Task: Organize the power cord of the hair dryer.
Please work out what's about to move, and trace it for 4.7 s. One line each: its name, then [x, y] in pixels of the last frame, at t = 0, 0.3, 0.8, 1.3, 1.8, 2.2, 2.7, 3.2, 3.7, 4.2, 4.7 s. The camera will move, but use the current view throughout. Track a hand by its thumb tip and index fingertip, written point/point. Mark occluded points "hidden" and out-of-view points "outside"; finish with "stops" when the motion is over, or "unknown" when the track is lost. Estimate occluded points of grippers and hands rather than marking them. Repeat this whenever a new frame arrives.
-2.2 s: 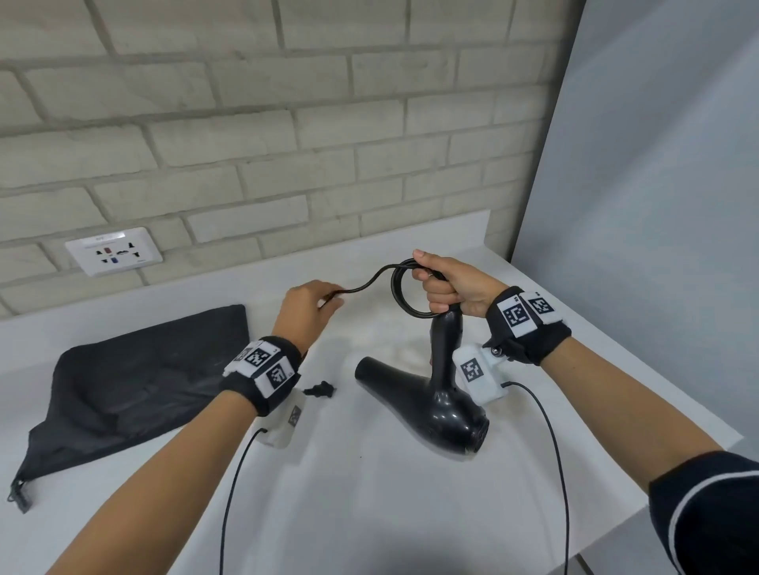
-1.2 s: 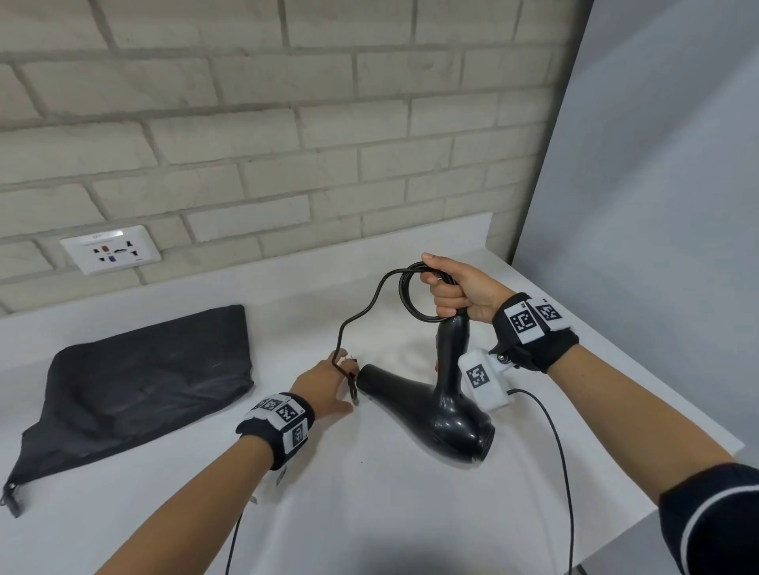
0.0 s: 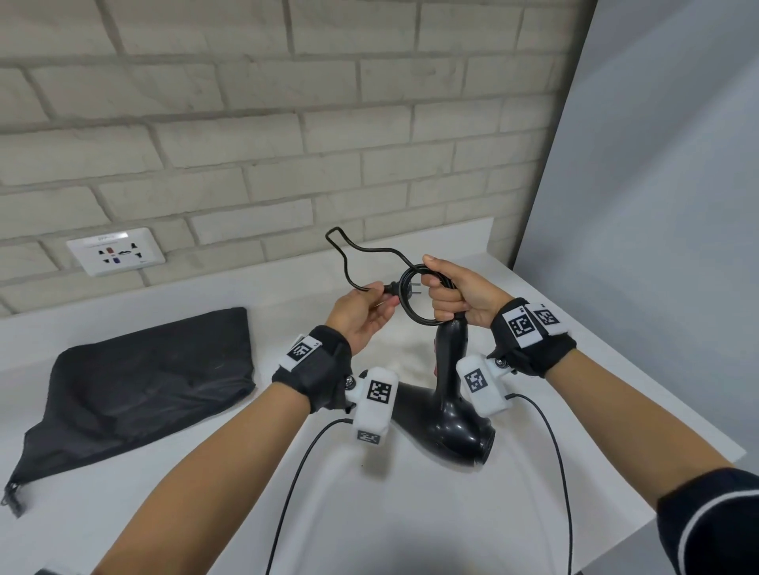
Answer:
black power cord: [415, 288] [414, 289] [414, 291] [409, 292] [425, 288] [419, 296] [430, 293] [414, 295] stops
left hand: [379, 288]/[384, 285] [389, 294]/[402, 287] [401, 295]/[415, 293] [410, 326]/[415, 322] [269, 365]/[280, 370] [345, 325]/[351, 316] [422, 302]/[416, 314] [340, 313]/[354, 318] [396, 296]/[391, 302] [370, 292]/[370, 288] [408, 298]/[406, 306]

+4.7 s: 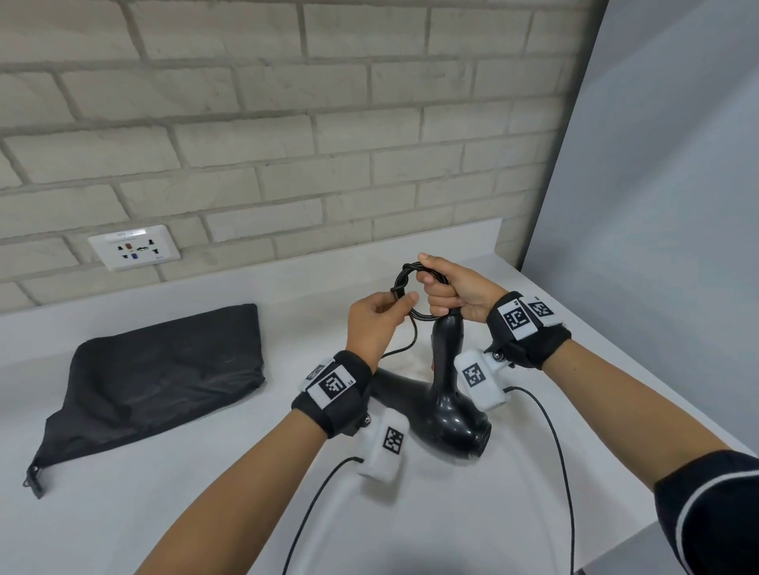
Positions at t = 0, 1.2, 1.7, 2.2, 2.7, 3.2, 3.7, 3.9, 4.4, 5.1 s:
black power cord: [419, 292] [420, 286] [413, 284] [412, 283] [409, 284] [413, 281] [421, 278] [419, 276] [414, 271] [413, 277]
left hand: [415, 294]/[412, 302] [404, 283]/[410, 286] [409, 294]/[407, 286] [397, 273]/[374, 280] [389, 270]/[393, 278] [369, 273]/[387, 281] [393, 275]/[404, 274] [389, 267]/[402, 253] [358, 255]/[373, 232] [392, 301]/[377, 303]
right hand: [417, 253]/[428, 280] [388, 275]/[399, 282] [383, 263]/[398, 273] [382, 257]/[395, 270] [385, 258]/[393, 267] [387, 257]/[399, 268] [399, 247]/[409, 260] [403, 245]/[416, 258] [402, 242]/[414, 256] [400, 242]/[409, 258]

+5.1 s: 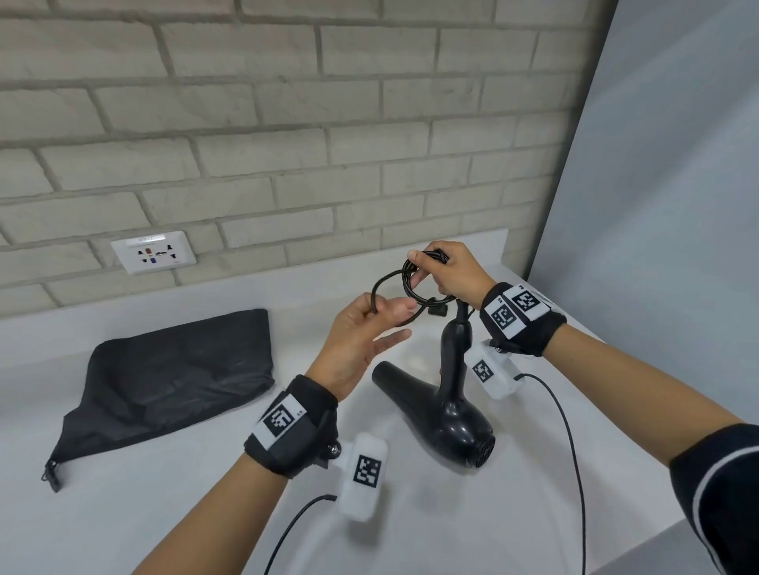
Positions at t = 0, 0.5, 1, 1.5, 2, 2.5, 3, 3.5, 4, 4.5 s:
black hair dryer: [447, 414] [449, 418] [449, 415] [448, 411] [447, 413] [449, 416] [458, 420] [457, 421] [384, 437] [404, 425]
black power cord: [421, 282] [422, 276] [425, 274] [429, 277] [427, 276] [426, 275] [426, 273] [429, 269] [470, 299] [488, 335]
left hand: [401, 304]/[387, 306] [382, 271]/[365, 273] [339, 261]/[347, 248] [385, 333]/[388, 316] [394, 274]/[394, 274] [398, 274]/[402, 283] [412, 277]/[407, 278] [414, 272]/[407, 274] [455, 290]/[445, 284] [476, 323]/[466, 314]
right hand: [409, 249]/[417, 264] [412, 249]/[421, 264] [415, 248]/[422, 260] [417, 245]/[424, 258] [412, 243]/[418, 261] [410, 242]/[417, 256] [416, 237]/[422, 253] [429, 327]/[446, 316] [425, 349]/[427, 368] [473, 308]/[473, 288]

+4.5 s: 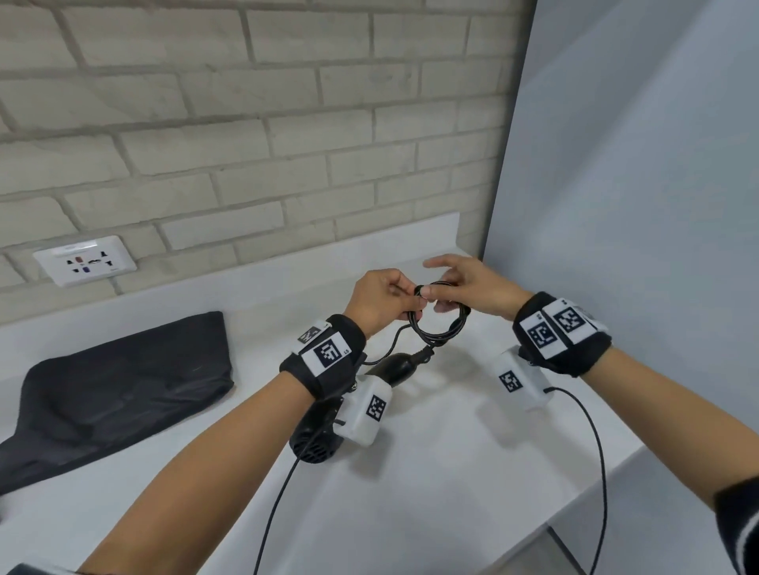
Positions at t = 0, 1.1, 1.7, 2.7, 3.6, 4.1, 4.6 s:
black power cord: [438, 313] [444, 318] [452, 315] [449, 310] [450, 307] [450, 310] [458, 321]
left hand: [425, 302]/[414, 295] [430, 322]/[431, 317] [441, 303]/[432, 322] [420, 302]/[426, 301] [362, 287]/[379, 291] [437, 300]/[426, 306] [430, 299]/[431, 309]
right hand: [421, 288]/[421, 270] [438, 286]/[438, 298] [450, 285]/[453, 296] [452, 284]/[456, 294] [457, 279]/[457, 289] [452, 279]/[454, 290] [448, 292]/[443, 311]

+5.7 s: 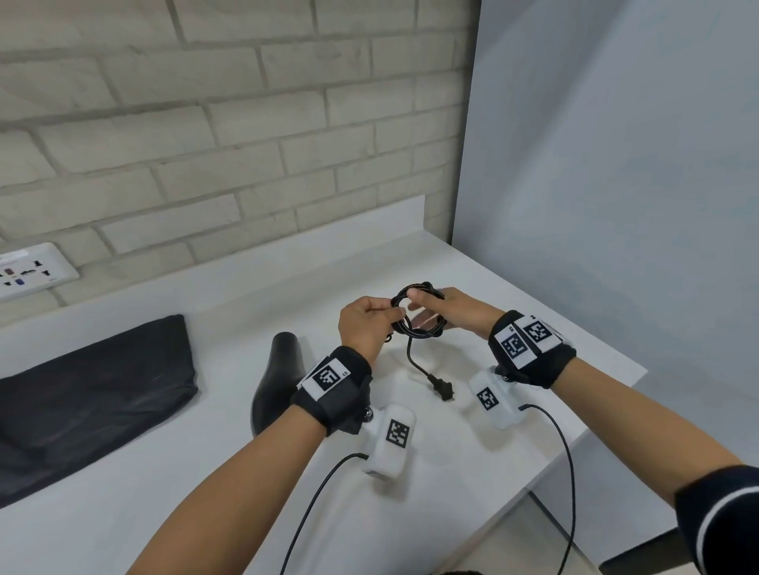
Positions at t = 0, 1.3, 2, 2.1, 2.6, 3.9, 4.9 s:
black power cord: [419, 312] [394, 289] [391, 288] [393, 291] [402, 298] [405, 297] [399, 295]
left hand: [404, 313]/[395, 310] [378, 294]/[370, 293] [376, 293]/[366, 294] [380, 297]/[371, 298] [389, 301]/[378, 304] [389, 302]/[381, 303] [384, 298]/[368, 300]
right hand: [407, 290]/[406, 311] [436, 356]/[444, 349] [438, 302]/[429, 299] [427, 310]/[420, 308] [411, 307]/[399, 302] [414, 268]/[419, 254] [407, 266]/[413, 265]

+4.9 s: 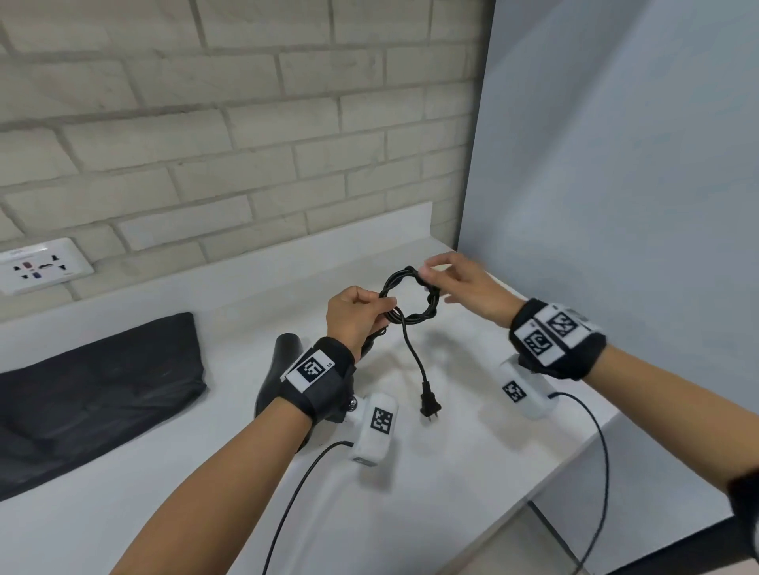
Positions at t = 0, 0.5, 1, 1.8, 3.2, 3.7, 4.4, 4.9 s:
black power cord: [409, 298] [405, 300] [401, 298] [392, 291] [398, 296] stops
left hand: [395, 300]/[379, 301] [393, 295]/[392, 297] [395, 305]/[397, 304] [388, 304]/[391, 295] [393, 304]/[394, 305] [394, 306]/[393, 307] [384, 297]/[390, 300] [392, 304]/[395, 309]
right hand: [419, 270]/[424, 269] [376, 272]/[397, 293] [371, 272]/[395, 291] [391, 333]/[383, 361] [423, 309]/[406, 305] [405, 298]/[406, 268] [396, 302]/[399, 282] [400, 261]/[409, 257]

